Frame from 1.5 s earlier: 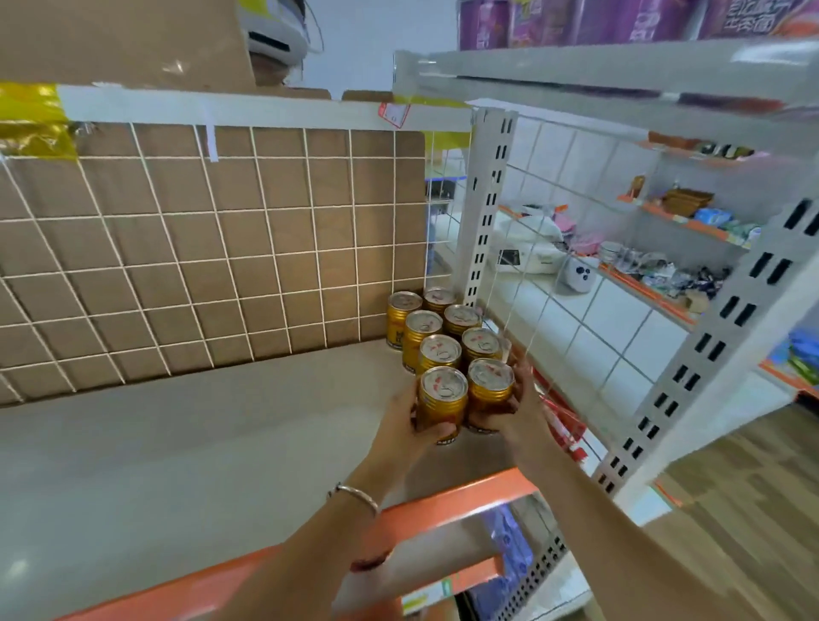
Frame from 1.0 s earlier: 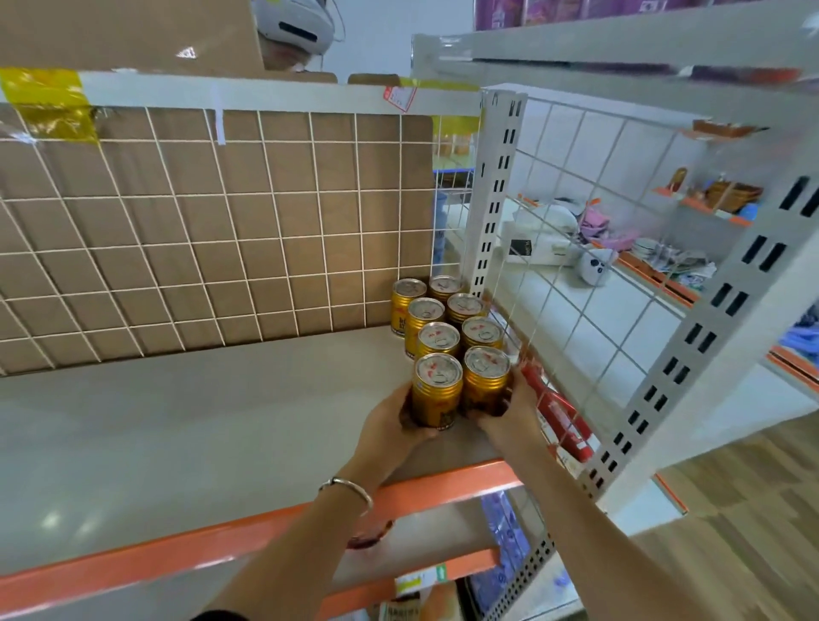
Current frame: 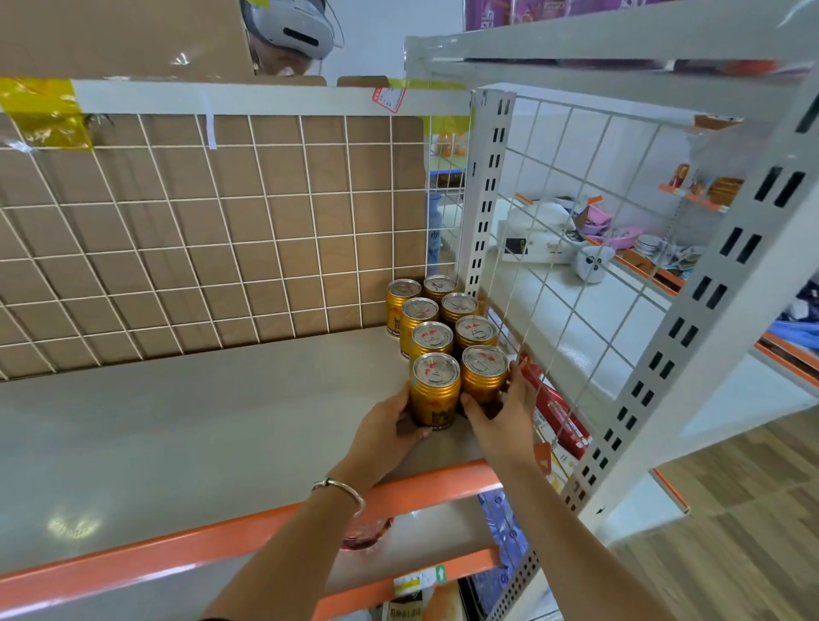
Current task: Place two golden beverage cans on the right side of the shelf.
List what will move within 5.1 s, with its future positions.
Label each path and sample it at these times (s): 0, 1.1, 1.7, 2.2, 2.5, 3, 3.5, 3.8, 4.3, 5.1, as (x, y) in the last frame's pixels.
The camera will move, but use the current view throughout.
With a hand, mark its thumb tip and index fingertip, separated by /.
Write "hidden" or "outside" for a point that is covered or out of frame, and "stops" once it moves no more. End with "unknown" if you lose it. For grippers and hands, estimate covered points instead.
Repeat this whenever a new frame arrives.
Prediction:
left hand: (431, 430)/(420, 372) (394, 452)/(397, 419) outside outside outside outside outside outside outside outside
right hand: (459, 398)/(509, 360) (453, 438)/(479, 389) outside/(195, 604) outside outside outside outside outside outside outside

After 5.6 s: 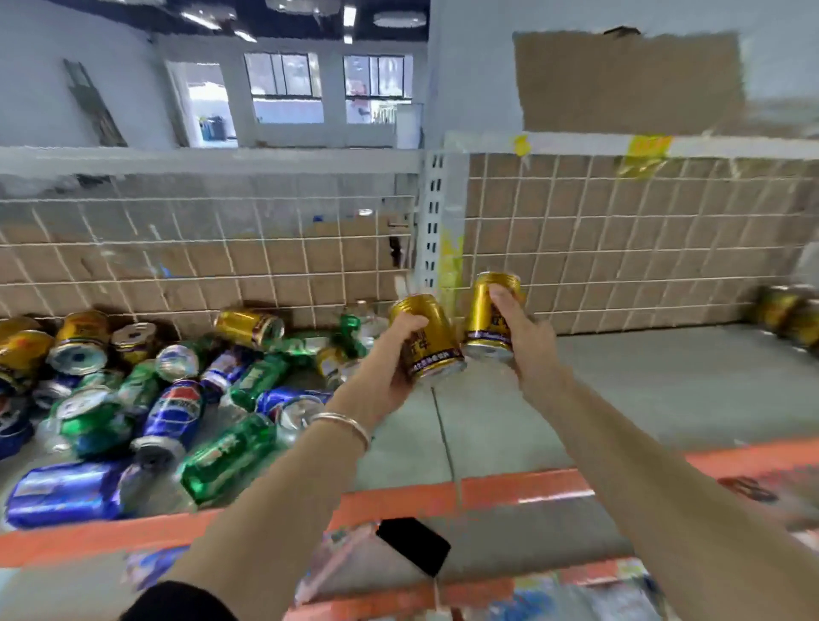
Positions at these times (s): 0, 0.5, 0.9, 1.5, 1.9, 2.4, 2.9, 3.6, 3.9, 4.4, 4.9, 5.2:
golden beverage can: (426, 338) (785, 443) outside (798, 369) (773, 335) (765, 307) (736, 306) (726, 320) (726, 320) (727, 312) stops
golden beverage can: (493, 315) outside outside outside outside (814, 305) (774, 304) (760, 319) (758, 318) (761, 311) stops
left hand: (429, 324)/(440, 324) outside/(806, 443) outside outside/(807, 354) (810, 335)/(783, 314) (805, 307)/(768, 290) (774, 312)/(742, 292) (765, 329)/(721, 303) (761, 325)/(719, 306) (711, 347)/(680, 333) (602, 492)/(550, 465) outside
right hand: (486, 292)/(483, 311) outside outside outside (814, 318)/(816, 312) (811, 301)/(807, 285) (784, 306)/(774, 285) (781, 315)/(760, 285) (778, 314)/(760, 284) (743, 328)/(715, 309) (649, 438)/(600, 408) (581, 487)/(530, 454)

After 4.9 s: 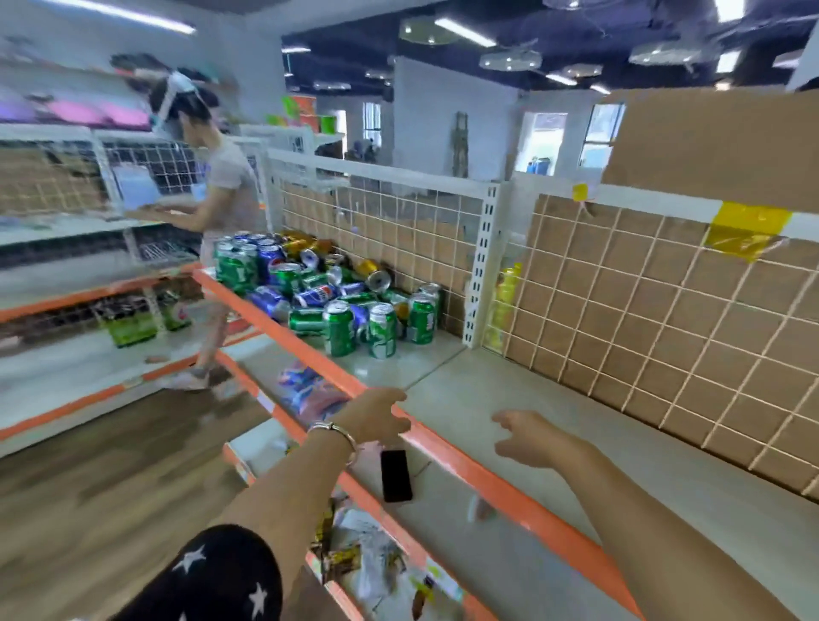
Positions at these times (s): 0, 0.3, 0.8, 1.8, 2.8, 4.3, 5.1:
golden beverage can: hidden (312, 250) (312, 250) (312, 250) (314, 253) (344, 293) (551, 455)
golden beverage can: (372, 274) (372, 274) (372, 274) (366, 270) (327, 248) (365, 299) (616, 510)
left hand: (408, 424)/(402, 397) (289, 399)/(282, 397) (304, 335)/(306, 332) (297, 239)/(296, 242) (322, 255)/(316, 260) (353, 301)/(370, 297) (571, 475)/(575, 459)
right hand: (495, 445)/(491, 411) (387, 399)/(388, 375) (374, 298)/(369, 294) (353, 280)/(375, 275) (314, 235)/(340, 256) (358, 289)/(395, 300) (612, 472)/(648, 512)

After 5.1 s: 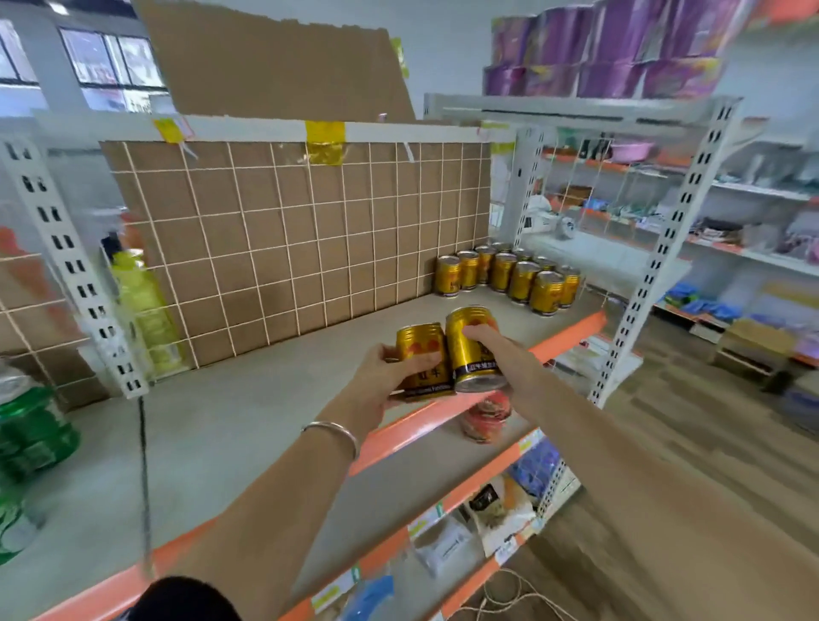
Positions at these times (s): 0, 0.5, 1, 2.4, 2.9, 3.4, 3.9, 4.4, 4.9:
golden beverage can: (422, 360) (448, 301) (461, 281) (466, 287) stops
golden beverage can: (475, 348) (487, 303) (488, 278) (485, 281) (489, 275) stops
left hand: (439, 358)/(412, 354) (465, 296)/(452, 302) (484, 281)/(463, 270) (471, 305)/(461, 303) (422, 347)/(393, 336) (265, 482)/(220, 491) outside outside outside
right hand: (458, 331)/(465, 339) (471, 277)/(477, 282) (484, 270)/(484, 266) (493, 271)/(477, 248) (442, 329)/(422, 315) (268, 456)/(246, 443) outside outside outside

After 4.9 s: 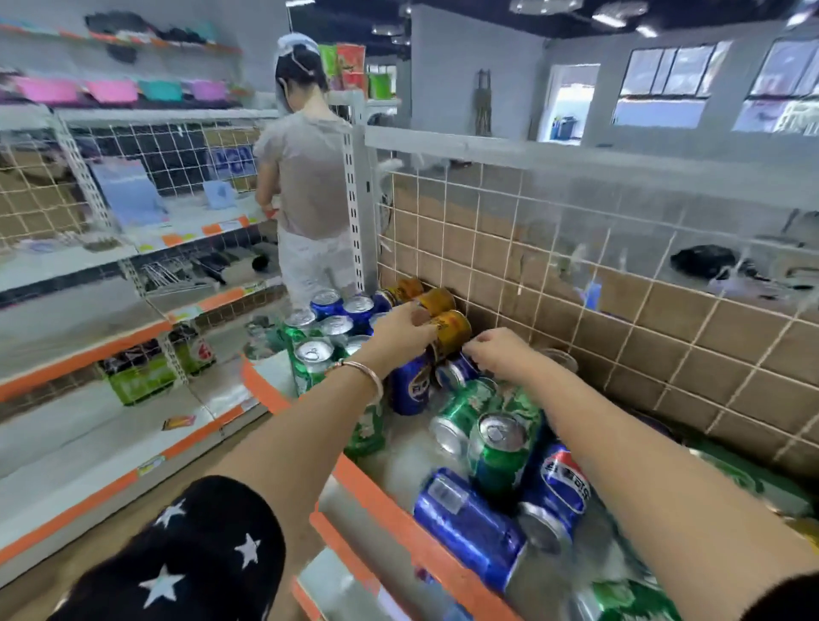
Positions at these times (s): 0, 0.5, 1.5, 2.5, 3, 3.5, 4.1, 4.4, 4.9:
golden beverage can: (434, 302) (429, 296) (445, 309) outside hidden hidden hidden hidden hidden
golden beverage can: (447, 333) (438, 331) (474, 332) outside hidden hidden hidden hidden hidden
left hand: (444, 328)/(437, 333) (432, 301)/(425, 303) (465, 295)/(446, 312) outside unknown
right hand: (465, 353)/(468, 366) (429, 310)/(457, 333) (461, 319)/(486, 330) outside unknown

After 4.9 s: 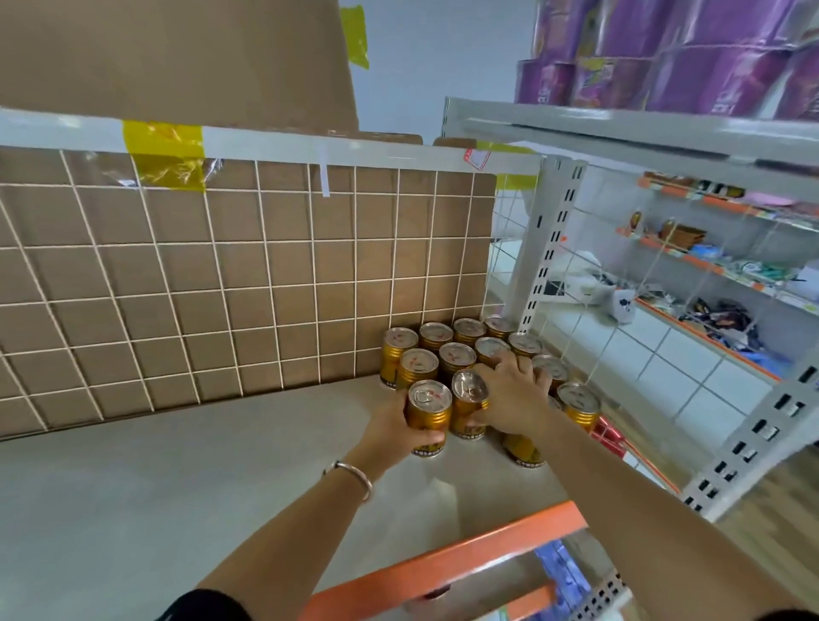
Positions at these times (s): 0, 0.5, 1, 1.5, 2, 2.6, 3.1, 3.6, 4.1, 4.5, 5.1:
left hand: (448, 439)/(429, 391) (460, 434)/(415, 380) (447, 440)/(405, 393) (427, 453)/(407, 411) (222, 537)/(215, 490) unknown
right hand: (462, 418)/(471, 362) (468, 412)/(478, 359) (466, 410)/(479, 359) (473, 412)/(483, 358) (294, 480)/(287, 446) outside outside outside outside outside outside

